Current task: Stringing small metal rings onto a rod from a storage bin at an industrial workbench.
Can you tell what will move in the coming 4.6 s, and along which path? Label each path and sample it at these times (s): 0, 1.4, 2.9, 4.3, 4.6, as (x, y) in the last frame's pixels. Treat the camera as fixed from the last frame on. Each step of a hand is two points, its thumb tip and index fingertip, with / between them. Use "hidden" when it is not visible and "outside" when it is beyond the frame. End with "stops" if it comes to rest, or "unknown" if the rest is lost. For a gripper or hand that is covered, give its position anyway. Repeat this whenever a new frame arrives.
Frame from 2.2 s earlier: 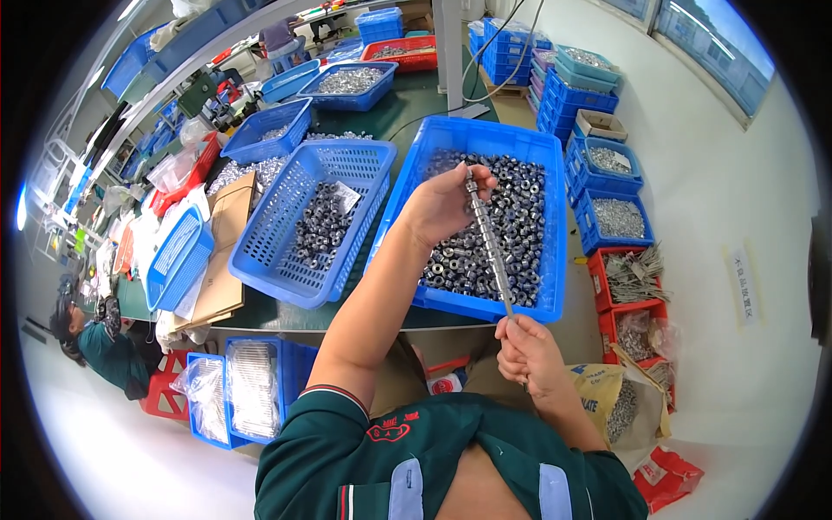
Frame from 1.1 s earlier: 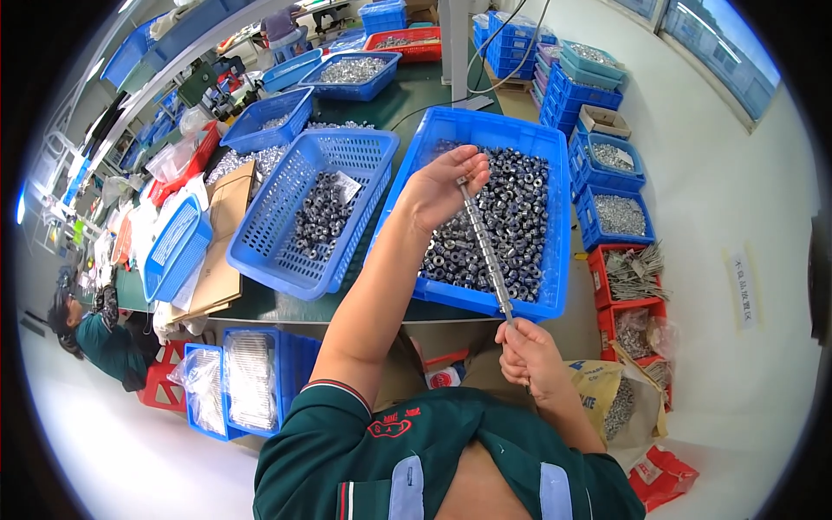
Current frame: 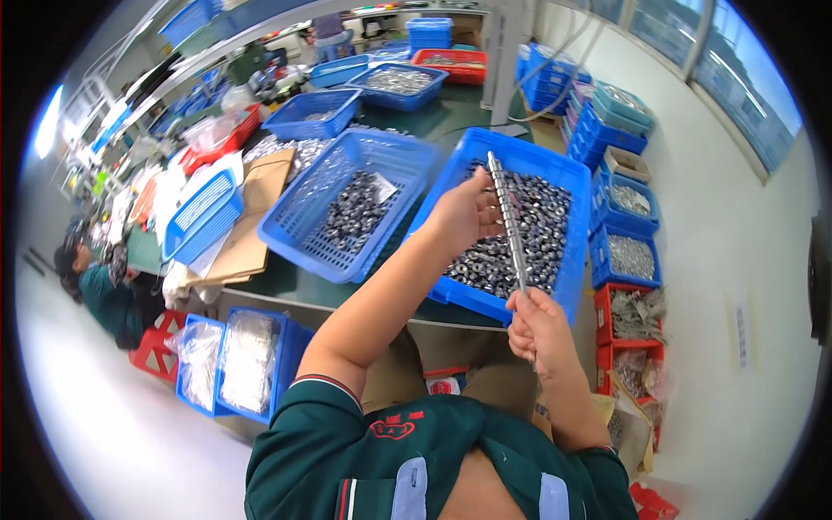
long thin metal rod: (516, 252) (425, 260) (555, 315) (541, 291) (560, 292)
left hand: (483, 171)/(505, 185) (366, 211)/(378, 206) (512, 240)/(510, 229) (540, 238)/(557, 222) (529, 237)/(531, 226)
right hand: (523, 293)/(515, 308) (448, 290)/(446, 299) (548, 363)/(541, 362) (545, 341)/(531, 347) (559, 338)/(545, 344)

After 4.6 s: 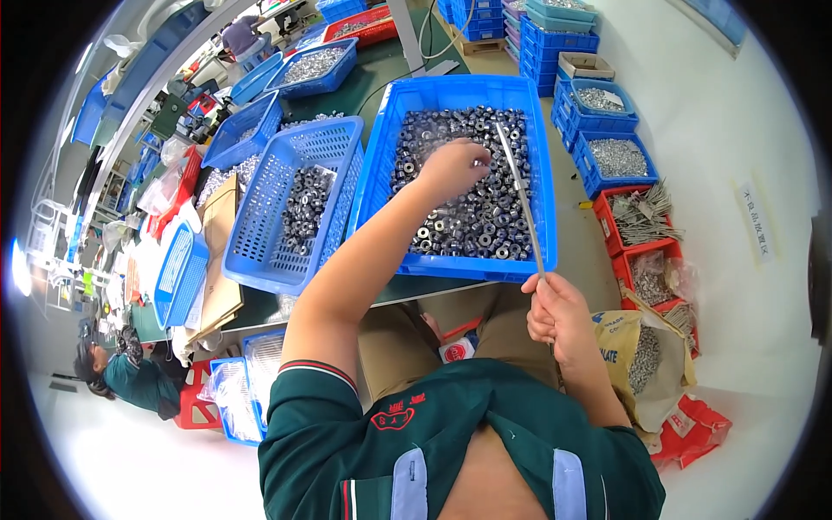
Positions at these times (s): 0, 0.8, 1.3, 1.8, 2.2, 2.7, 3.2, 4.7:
long thin metal rod: (530, 229) (539, 249) (540, 251) (522, 249) (513, 244) (511, 230) (512, 244) (506, 236)
left hand: (486, 174)/(485, 162) (486, 199)/(498, 178) (482, 181)/(484, 175) (465, 133)/(472, 132) (469, 133)/(480, 141) (480, 132)/(499, 159) (457, 126)/(467, 128) (465, 122)/(491, 129)
right hand: (544, 281)/(531, 292) (546, 297)/(538, 304) (543, 298)/(537, 306) (532, 300)/(526, 308) (527, 296)/(519, 305) (524, 282)/(514, 291) (525, 292)/(516, 301) (524, 294)/(516, 302)

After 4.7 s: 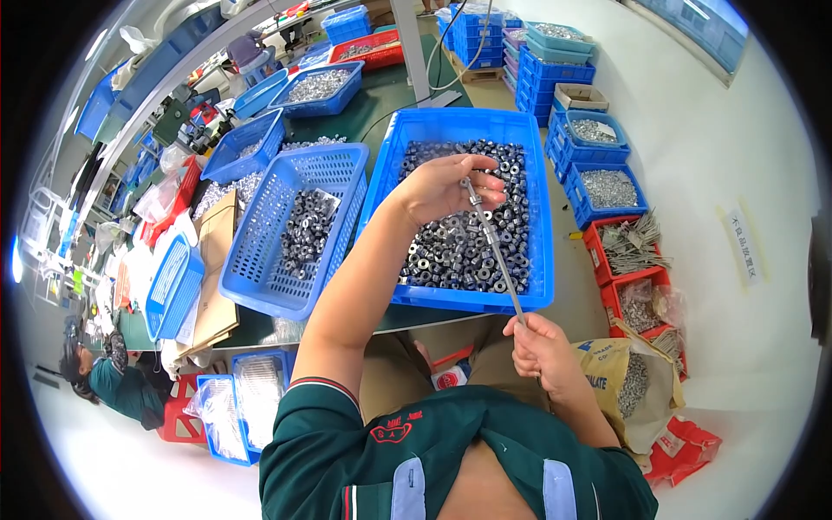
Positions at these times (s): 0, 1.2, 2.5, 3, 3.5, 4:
long thin metal rod: (504, 270) (519, 267) (531, 286) (511, 284) (503, 276) (509, 272)
left hand: (469, 158)/(492, 166) (473, 175)/(475, 189) (475, 224)/(476, 228) (472, 185)/(481, 185) (465, 175)/(480, 177) (460, 177)/(469, 179)
right hand: (520, 326)/(512, 333) (527, 314)/(516, 324) (536, 334)/(531, 341) (526, 337)/(520, 345) (518, 322)/(509, 336) (523, 320)/(513, 333)

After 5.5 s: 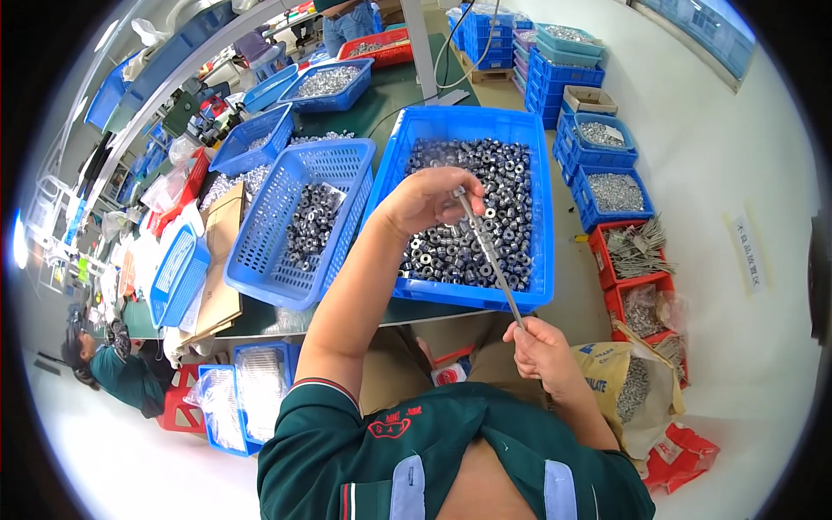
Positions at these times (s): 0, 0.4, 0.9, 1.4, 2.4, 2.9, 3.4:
long thin metal rod: (502, 279) (497, 279) (496, 276) (499, 274) (491, 261) (488, 260) (424, 237)
left hand: (457, 169)/(479, 190) (456, 168)/(479, 194) (462, 169)/(487, 196) (432, 143)/(462, 150) (455, 158)/(475, 167) (441, 153)/(468, 168) (407, 168)/(419, 180)
right hand: (519, 330)/(511, 341) (513, 329)/(505, 341) (511, 322)/(502, 336) (519, 323)/(511, 339) (504, 310)/(497, 325) (509, 305)/(499, 326) (436, 260)/(434, 276)

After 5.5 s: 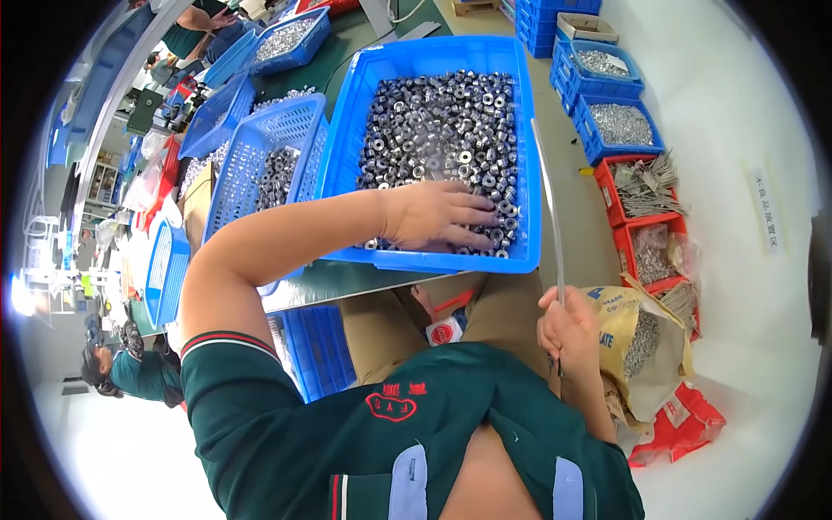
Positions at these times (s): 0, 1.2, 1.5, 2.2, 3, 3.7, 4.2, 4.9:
long thin metal rod: (559, 247) (557, 255) (559, 257) (552, 254) (471, 232) (461, 229) (462, 196) (467, 230)
handful of small metal rings: hidden hidden (454, 224) (419, 162) (399, 145) (394, 134) (409, 145) (390, 143)
left hand: (456, 251)/(493, 245) (462, 229)/(481, 213) (458, 232)/(470, 218) (442, 140)/(448, 150) (394, 116)/(411, 122) (384, 93)/(406, 114) (399, 96)/(430, 124) (391, 108)/(410, 108)
right hand: (553, 303)/(544, 303) (546, 302)/(542, 303) (549, 306)/(544, 306) (542, 305)/(539, 306) (490, 289)/(483, 295) (488, 277)/(475, 290) (487, 238)/(469, 251) (493, 282)/(480, 294)

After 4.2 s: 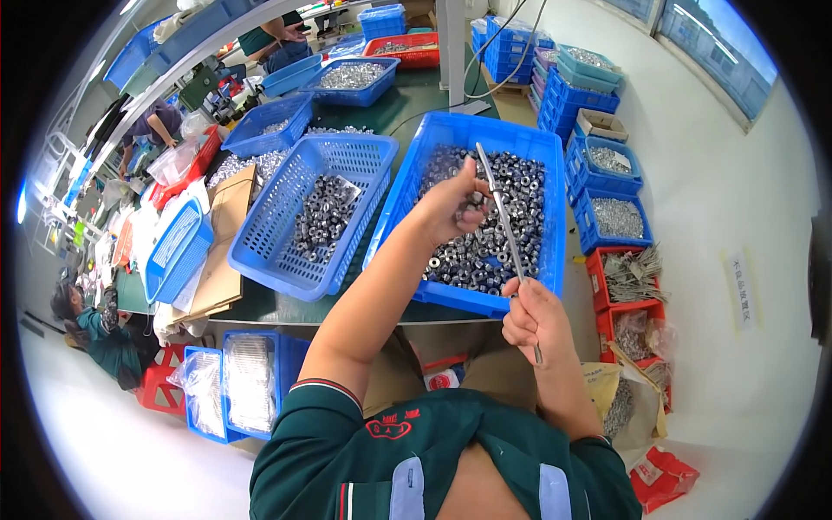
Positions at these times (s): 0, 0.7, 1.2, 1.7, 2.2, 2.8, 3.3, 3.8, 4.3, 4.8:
long thin metal rod: (514, 250) (510, 277) (514, 262) (507, 282) (511, 280) (512, 284) (513, 285) (518, 292) (529, 263) (516, 281)
handful of small metal rings: (469, 203) (455, 197) (463, 213) (450, 201) (467, 214) (448, 206) (459, 201) (464, 201) (478, 204) (468, 200)
left hand: (472, 161)/(489, 190) (464, 168)/(477, 173) (485, 183)/(491, 193) (454, 153)/(467, 179) (483, 174)/(486, 197) (461, 167)/(470, 178) (470, 165)/(486, 186) (481, 169)/(492, 182) (493, 176)/(496, 196) (476, 159)/(486, 177)
right hand: (527, 285)/(511, 293) (526, 322)/(512, 331) (522, 300)/(507, 309) (522, 327)/(509, 336) (518, 320)/(508, 328) (524, 332)/(513, 339) (525, 332)/(514, 340) (523, 321)/(515, 330) (535, 288)/(524, 297) (527, 317)/(517, 325)

